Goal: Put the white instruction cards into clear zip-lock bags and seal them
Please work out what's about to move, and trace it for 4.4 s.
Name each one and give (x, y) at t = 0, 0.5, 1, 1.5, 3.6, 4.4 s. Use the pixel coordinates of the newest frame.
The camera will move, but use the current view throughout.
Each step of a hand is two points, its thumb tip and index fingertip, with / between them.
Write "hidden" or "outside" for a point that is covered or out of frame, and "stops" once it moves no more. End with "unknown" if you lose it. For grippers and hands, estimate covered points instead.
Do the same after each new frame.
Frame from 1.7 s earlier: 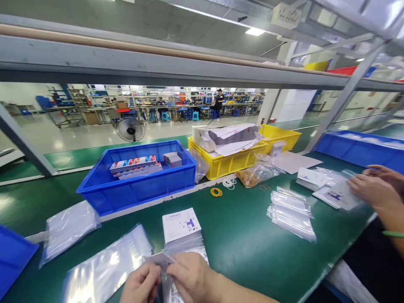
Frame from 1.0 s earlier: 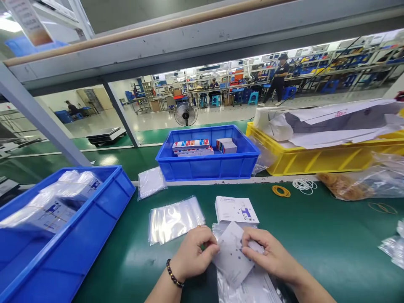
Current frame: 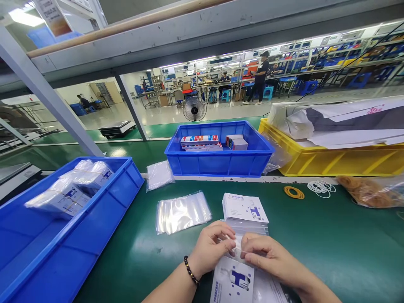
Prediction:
stack of bagged instruction cards: (260, 284) (260, 284) (260, 284) (248, 276) outside (294, 283)
white instruction card: (234, 282) (235, 278) (237, 281) (247, 262) hidden hidden
clear zip-lock bag: (235, 274) (236, 270) (238, 273) (248, 262) hidden hidden
left hand: (239, 243)/(234, 240) (235, 237)/(226, 241) (242, 244)/(235, 250) (220, 224)/(221, 217) outside/(258, 282) (260, 258)/(236, 215)
right hand: (242, 254)/(244, 265) (242, 241)/(242, 243) (238, 242)/(246, 257) (258, 223)/(255, 212) (266, 296)/(251, 262) (321, 265)/(293, 217)

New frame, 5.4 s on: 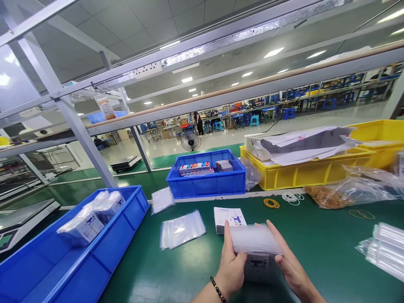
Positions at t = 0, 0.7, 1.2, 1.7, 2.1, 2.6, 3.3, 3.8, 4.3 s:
stack of bagged instruction cards: (256, 250) (254, 247) (258, 248) (251, 229) (223, 184) (222, 189) (224, 193) stops
left hand: (246, 247)/(225, 220) (247, 247)/(229, 217) (247, 251)/(227, 223) (235, 225)/(236, 215) (215, 182)/(215, 178) (214, 185)/(208, 178) (215, 187)/(217, 183) (220, 190)/(217, 185) (220, 190)/(213, 187)
right hand: (280, 251)/(265, 221) (258, 260)/(250, 251) (261, 257)/(258, 241) unknown

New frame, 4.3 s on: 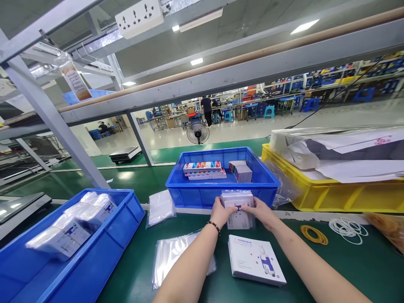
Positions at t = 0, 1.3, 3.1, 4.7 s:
clear zip-lock bag: hidden hidden (222, 292) outside
right hand: (240, 203)/(242, 197) (249, 202)/(247, 199) outside/(229, 287) outside

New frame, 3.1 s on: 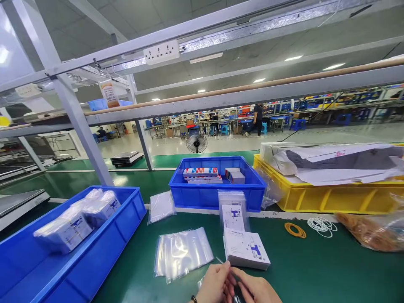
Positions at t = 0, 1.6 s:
clear zip-lock bag: (218, 274) (211, 288)
right hand: (237, 283)/(224, 271) (235, 300)/outside

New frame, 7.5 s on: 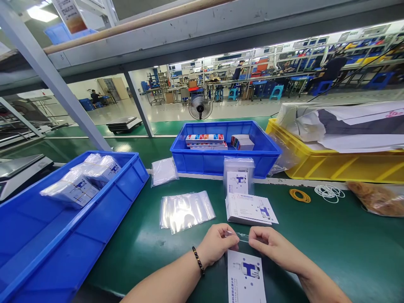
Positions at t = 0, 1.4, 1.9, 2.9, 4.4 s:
clear zip-lock bag: (246, 271) (239, 270) (236, 273) (241, 280) (241, 280)
white instruction card: (246, 279) (239, 277) (236, 279) (242, 281) (242, 281)
clear zip-lock bag: hidden hidden hidden (190, 222) (219, 235)
left hand: (241, 238)/(235, 240) (240, 239)/(235, 242) (240, 244)/(240, 247) (210, 219)/(215, 222) (220, 234)/(222, 228)
right hand: (245, 241)/(257, 248) (245, 244)/(255, 253) (238, 242)/(250, 257) (244, 231)/(250, 242) (233, 232)/(232, 241)

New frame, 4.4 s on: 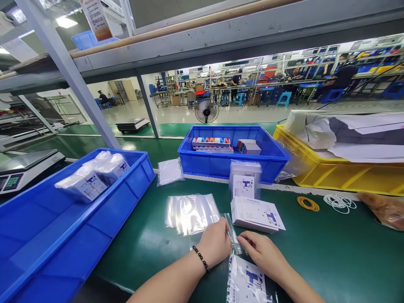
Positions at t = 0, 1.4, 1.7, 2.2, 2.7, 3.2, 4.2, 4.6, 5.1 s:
clear zip-lock bag: (224, 237) (224, 239) (224, 239) (227, 241) (240, 254) (249, 270) (255, 275) (253, 276) (251, 275)
white instruction card: hidden hidden hidden hidden (258, 213) (258, 213) (264, 216) (256, 278) (253, 281)
left hand: (225, 236)/(228, 231) (240, 238)/(238, 248) (241, 243)/(242, 250) (239, 243)/(231, 252) (236, 242)/(232, 250) (240, 242)/(244, 239) (248, 256)/(250, 261) (252, 250)/(247, 254) (250, 244)/(241, 245)
right hand: (239, 235)/(238, 245) (239, 241)/(249, 254) (240, 245)/(248, 254) (242, 240)/(253, 255) (248, 234)/(252, 237) (251, 240)/(254, 252) (280, 213)/(282, 208) (258, 244)/(259, 252) (254, 249)/(247, 240)

